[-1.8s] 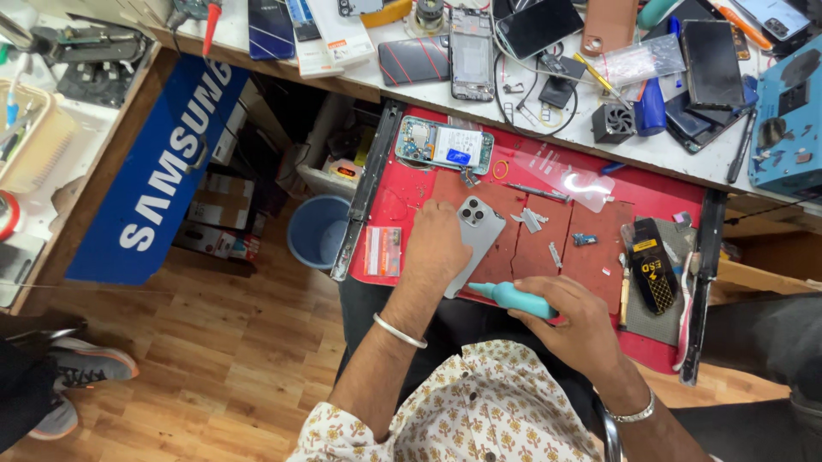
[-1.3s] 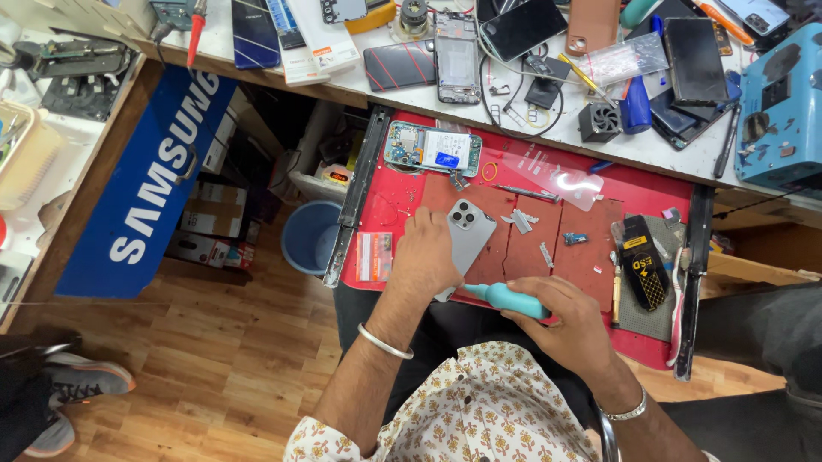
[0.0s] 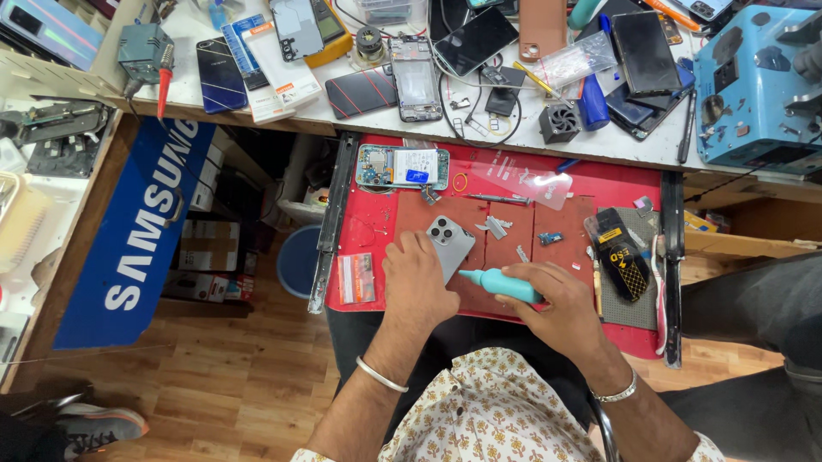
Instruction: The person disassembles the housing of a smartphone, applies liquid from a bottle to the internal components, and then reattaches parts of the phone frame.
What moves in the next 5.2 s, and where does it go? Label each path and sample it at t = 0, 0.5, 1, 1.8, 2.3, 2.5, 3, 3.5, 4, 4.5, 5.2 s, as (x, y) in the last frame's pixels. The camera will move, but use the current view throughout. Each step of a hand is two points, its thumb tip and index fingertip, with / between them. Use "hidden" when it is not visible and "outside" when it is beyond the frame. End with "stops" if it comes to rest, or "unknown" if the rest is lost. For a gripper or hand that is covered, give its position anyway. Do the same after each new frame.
teal squeeze bottle: (506, 285) (517, 276) (514, 282) (520, 273) (522, 272) (526, 271) (525, 272) (525, 273) (590, 232) (632, 169) (626, 176)
left hand: (441, 294)/(418, 244) (445, 297)/(418, 239) (438, 296)/(420, 230) (435, 295)/(418, 231) (435, 296)/(417, 232) (434, 297)/(417, 235) (435, 296)/(417, 234) (434, 298)/(419, 232) (432, 297)/(418, 233) (429, 297)/(417, 234) (426, 289)/(417, 224)
right hand: (500, 299)/(507, 271) (511, 287)/(521, 262) (509, 295)/(517, 266) (513, 285)/(524, 258) (515, 283)/(526, 257) (519, 282)/(530, 255) (519, 281)/(532, 257) (517, 281)/(532, 260) (591, 237)/(593, 216) (618, 180)/(639, 155) (484, 254)/(487, 227)

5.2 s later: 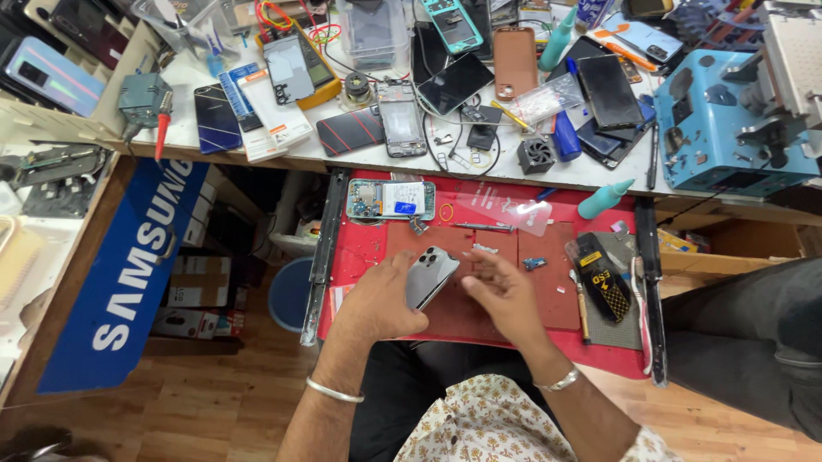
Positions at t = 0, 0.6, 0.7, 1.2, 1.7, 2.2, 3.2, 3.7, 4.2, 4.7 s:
left hand: (416, 313)/(406, 251) (412, 315)/(398, 252) (412, 314)/(401, 252) (419, 315)/(402, 274) (434, 300)/(408, 257) (427, 293)/(409, 262) (428, 291)/(423, 262) (429, 289)/(426, 259) (431, 299)/(425, 258) (427, 307)/(417, 251)
right hand: (471, 278)/(473, 252) (445, 279)/(440, 248) (448, 277)/(441, 248) (457, 271)/(447, 254) (457, 270)/(449, 254) (459, 269)/(450, 253) (440, 285)/(438, 260) (439, 283)/(437, 257) (457, 268)/(440, 259) (458, 267)/(436, 261)

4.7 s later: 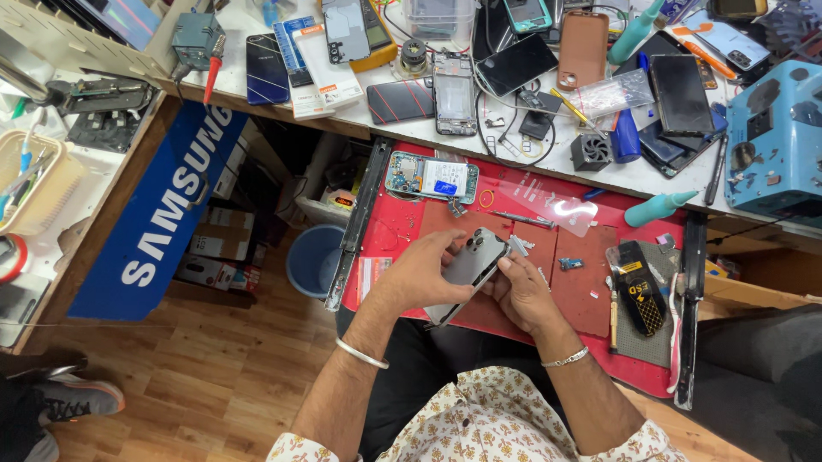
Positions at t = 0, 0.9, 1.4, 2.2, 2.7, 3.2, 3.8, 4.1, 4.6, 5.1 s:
silver smartphone: (466, 273) (481, 274) (500, 289) (483, 279) (482, 277) (492, 267) (501, 265) (504, 267) stops
left hand: (467, 292)/(461, 234) (471, 307)/(480, 225) (476, 295)/(516, 258) (488, 283)/(457, 223) (483, 279)/(462, 224) (495, 274)/(478, 209) (509, 273)/(502, 206) (512, 278)/(507, 206) (516, 275)/(515, 207) (517, 271)/(513, 207)
right hand: (502, 257)/(478, 248) (508, 285)/(501, 232) (512, 333)/(521, 282) (499, 322)/(505, 306) (499, 325)/(503, 307) (525, 290)/(526, 234) (508, 263)/(499, 212) (511, 256)/(505, 217) (517, 253)/(513, 220) (515, 257)/(511, 219)

